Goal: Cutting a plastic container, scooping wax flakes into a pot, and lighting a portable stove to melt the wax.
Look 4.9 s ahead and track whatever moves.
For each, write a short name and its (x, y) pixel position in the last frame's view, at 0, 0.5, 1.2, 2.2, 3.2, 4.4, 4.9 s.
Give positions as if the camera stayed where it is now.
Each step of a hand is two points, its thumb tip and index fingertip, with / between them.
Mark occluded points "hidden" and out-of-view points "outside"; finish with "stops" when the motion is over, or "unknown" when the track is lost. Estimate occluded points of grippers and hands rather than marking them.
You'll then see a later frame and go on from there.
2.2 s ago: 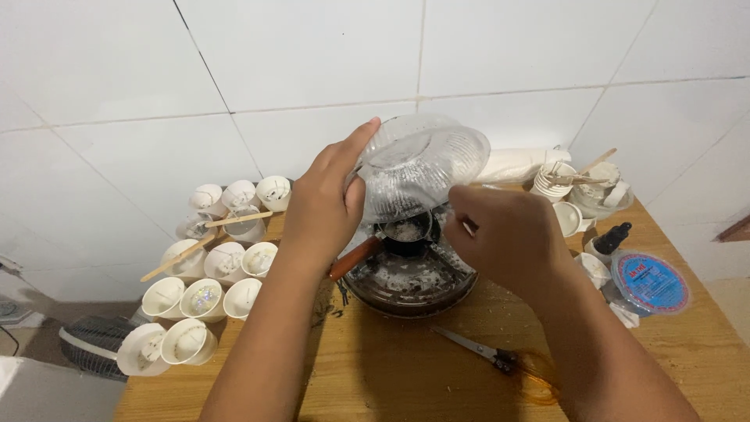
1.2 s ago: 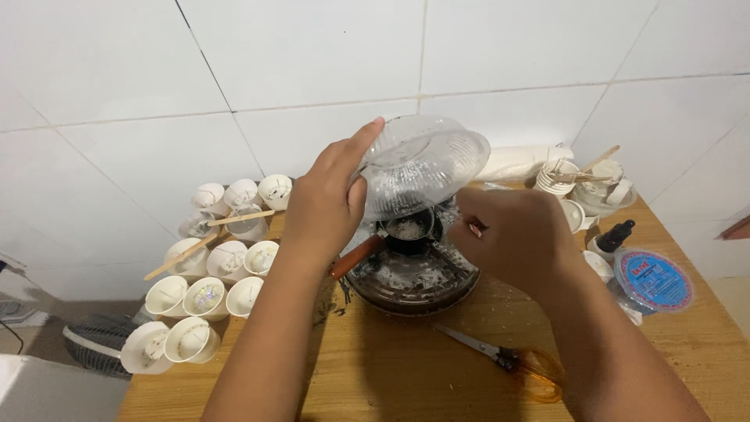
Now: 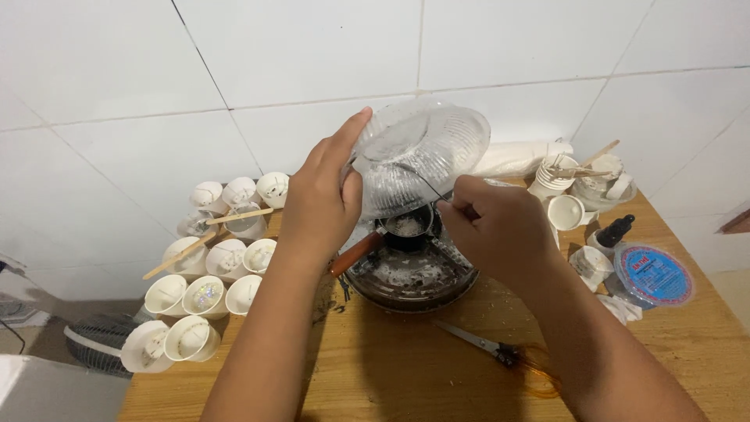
clear plastic container: (416, 156) (419, 159) (426, 162) (427, 161) (428, 164) (406, 159) (394, 154)
small metal spoon: (427, 184) (422, 190) (433, 213) (438, 208) (432, 210) (424, 205) (419, 206)
left hand: (342, 168)/(367, 113) (350, 168)/(377, 117) (357, 171)/(388, 121) (360, 169)/(386, 120) (363, 171)/(390, 127) (342, 185)/(360, 108) (332, 183)/(346, 110)
right hand: (448, 200)/(470, 216) (444, 202)/(460, 221) (447, 228)/(469, 235) (453, 217)/(476, 227) (447, 225)/(470, 233) (439, 215)/(457, 215) (435, 222)/(449, 226)

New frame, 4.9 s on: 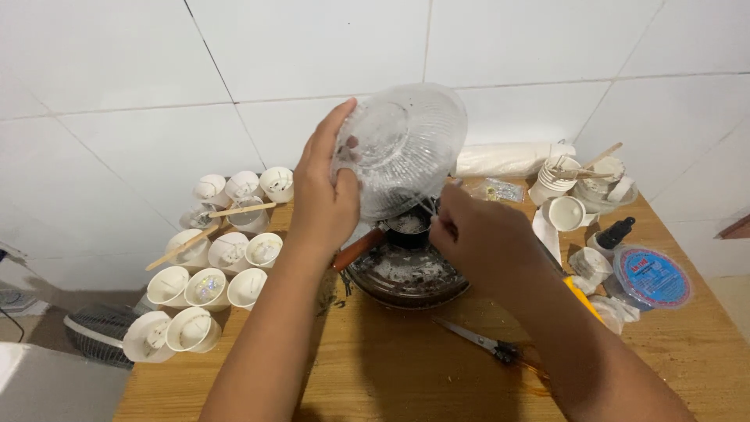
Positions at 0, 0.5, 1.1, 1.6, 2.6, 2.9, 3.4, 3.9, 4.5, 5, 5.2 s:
clear plastic container: (400, 151) (404, 149) (409, 156) (418, 152) (424, 150) (426, 155) (429, 159) (425, 152) (423, 153) (433, 160) (432, 159)
small metal spoon: (422, 204) (423, 192) (429, 212) (431, 188) (432, 184) (430, 186) (432, 209) (434, 185) (426, 197) (435, 205) (446, 200)
left hand: (337, 179)/(354, 106) (340, 177)/(352, 105) (343, 175)/(359, 107) (353, 184)/(368, 112) (361, 186)/(375, 110) (364, 184)/(378, 112) (365, 190)/(382, 121) (360, 186)/(373, 113) (355, 183)/(365, 109) (371, 187)/(393, 121) (369, 184)/(390, 120)
right hand: (438, 220)/(452, 224) (437, 206)/(455, 210) (448, 224)/(468, 226) (452, 199)/(465, 212) (453, 196)/(467, 212) (450, 202)/(465, 213) (457, 210)/(454, 217) (451, 197)/(472, 214) (450, 206)/(460, 220) (449, 208)/(462, 212) (453, 204)/(471, 212)

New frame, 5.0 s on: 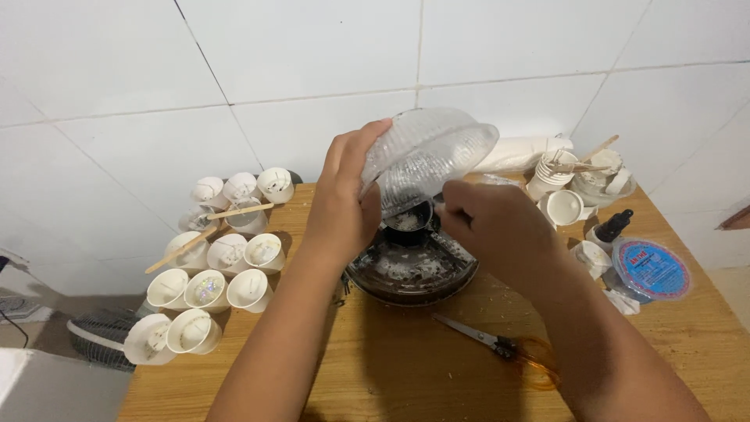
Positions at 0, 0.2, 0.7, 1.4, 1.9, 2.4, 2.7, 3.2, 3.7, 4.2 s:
clear plastic container: (427, 156) (426, 155) (421, 154) (417, 154) (399, 143) (401, 144) (394, 139) (400, 147) stops
small metal spoon: (430, 202) (441, 196) (435, 202) (430, 201) (432, 186) (434, 170) (435, 167) (437, 163) (425, 189) (414, 214)
left hand: (366, 185)/(385, 118) (364, 182)/(382, 117) (360, 180)/(376, 118) (356, 178)/(376, 115) (331, 175)/(344, 102) (332, 174)/(347, 101) (328, 173)/(338, 101) (334, 176)/(350, 108) stops
right hand: (444, 204)/(458, 208) (448, 200)/(466, 207) (447, 205)/(464, 213) (442, 211)/(459, 215) (434, 212)/(443, 218) (454, 196)/(465, 204) (429, 215)/(443, 224) (454, 194)/(470, 201) (445, 209)/(459, 215) (430, 230)/(438, 240)

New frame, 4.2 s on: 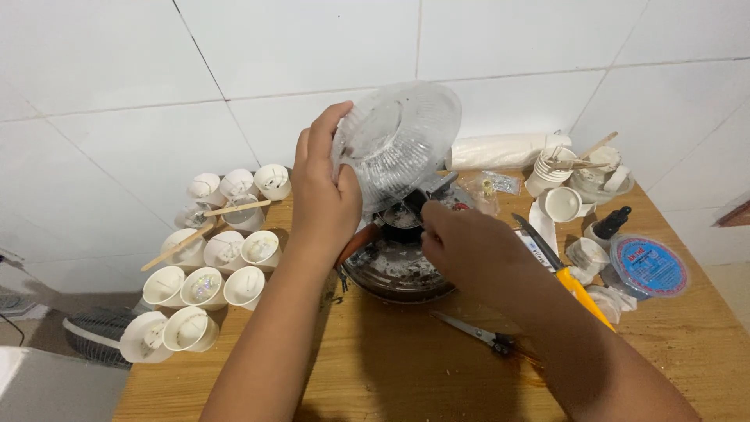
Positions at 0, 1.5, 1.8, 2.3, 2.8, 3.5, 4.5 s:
clear plastic container: (396, 145) (318, 376) (400, 393) (431, 381) stops
small metal spoon: (412, 211) (449, 209) (433, 213) (436, 219) (419, 213) (423, 210) (431, 201)
small pot with wooden handle: (401, 218) (401, 218) (401, 218) (401, 218) (406, 215) (404, 213) (404, 200)
left hand: (331, 172)/(346, 103) (255, 342)/(271, 317) (335, 365)/(350, 341) (329, 279)/(320, 295) (369, 258)/(355, 234) (364, 253)/(352, 243) (367, 251)/(356, 235)
right hand: (429, 227)/(437, 237) (488, 201)/(503, 221) (456, 205)/(462, 217) (447, 191)/(437, 185) (425, 195)/(420, 195) (439, 190)/(430, 193) (445, 175)/(437, 190)

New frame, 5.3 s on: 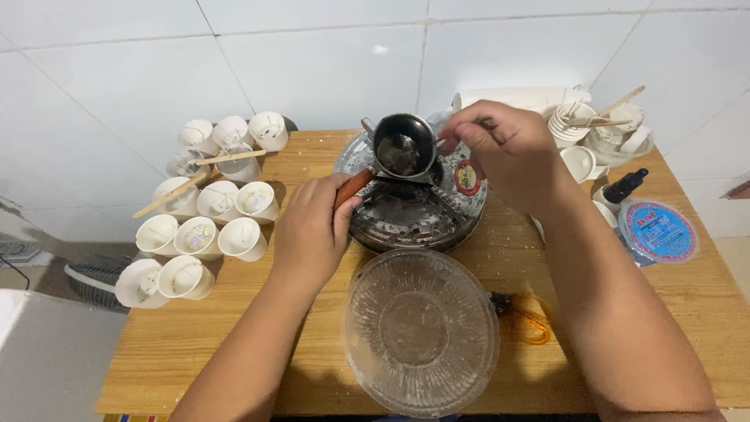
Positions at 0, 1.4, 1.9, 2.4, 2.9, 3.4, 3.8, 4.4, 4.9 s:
small metal spoon: (432, 144) (442, 145) (434, 130) (434, 137) (435, 129) (433, 149) (438, 143) (435, 133) (431, 131)
right hand: (460, 120)/(445, 131) (468, 114)/(456, 127) (468, 109)/(450, 122) (466, 106)/(450, 123) (474, 101)/(458, 119) (463, 120)/(456, 137) (468, 106)/(455, 131) (464, 104)/(450, 125) (473, 102)/(451, 122)

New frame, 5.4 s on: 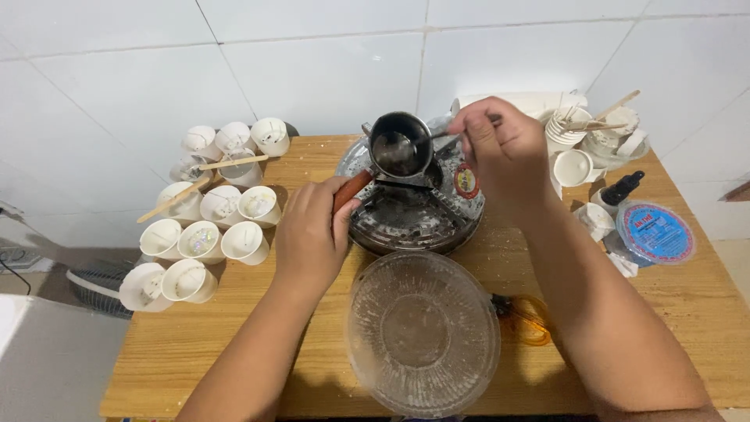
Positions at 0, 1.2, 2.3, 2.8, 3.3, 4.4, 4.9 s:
small metal spoon: (434, 137) (432, 136) (427, 141) (405, 127) (326, 214) (327, 211) hidden
small pot with wooden handle: (400, 145) (389, 138) (392, 139) (372, 135) (310, 224) (320, 228) (320, 228)
left hand: (359, 203)/(346, 182) (352, 193)/(339, 178) (350, 195)/(339, 179) (329, 186)/(318, 175) (276, 271)/(262, 249) (295, 278)/(270, 255) (402, 207)/(394, 181)
right hand: (475, 107)/(454, 129) (492, 95)/(475, 98) (454, 220)/(500, 164) (454, 218)/(493, 185) (465, 209)/(497, 212) (466, 214)/(503, 222) (599, 166)/(613, 171)

